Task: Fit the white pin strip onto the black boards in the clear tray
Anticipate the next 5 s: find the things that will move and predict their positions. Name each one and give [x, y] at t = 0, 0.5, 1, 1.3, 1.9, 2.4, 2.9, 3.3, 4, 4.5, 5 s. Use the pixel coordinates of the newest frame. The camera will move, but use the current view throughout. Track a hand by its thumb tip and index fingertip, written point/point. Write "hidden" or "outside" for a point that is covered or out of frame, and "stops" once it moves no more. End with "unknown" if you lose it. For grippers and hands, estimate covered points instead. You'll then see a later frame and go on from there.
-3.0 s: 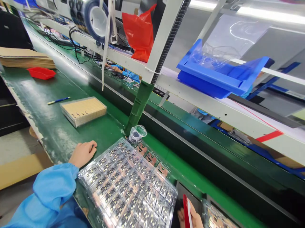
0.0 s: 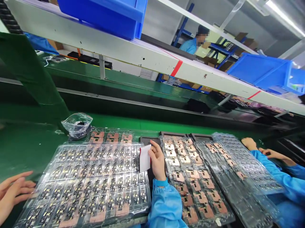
white and red pin strip sheet: [145, 158] [128, 181] [118, 197] [114, 199] [115, 202] [115, 201] [114, 202] [112, 207] [110, 213] [109, 216] [107, 222]
right hand: [150, 149]/[151, 142] [137, 173]/[136, 162] [121, 198]/[119, 189] [120, 196]/[117, 191] [120, 207]/[117, 195] [120, 205]/[117, 192] [119, 206]/[117, 196] [119, 204]/[117, 197] [118, 205]/[115, 202] [117, 207]/[115, 200] [117, 207]/[113, 206]

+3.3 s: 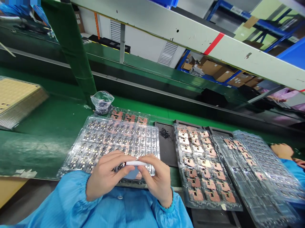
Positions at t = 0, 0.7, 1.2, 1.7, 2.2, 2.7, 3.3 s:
white and red pin strip sheet: [134, 167] [133, 170] [132, 171] [131, 175] [130, 177] stops
left hand: [131, 166]/[136, 160] [131, 167]/[136, 163] [132, 166]/[137, 160] [132, 166]/[136, 164] [132, 169]/[136, 167] [133, 170]/[137, 168] [133, 172]/[137, 169]
right hand: [140, 166]/[139, 160] [139, 167]/[137, 163] [138, 168]/[137, 161] [138, 168]/[136, 166] [138, 169]/[135, 169] stops

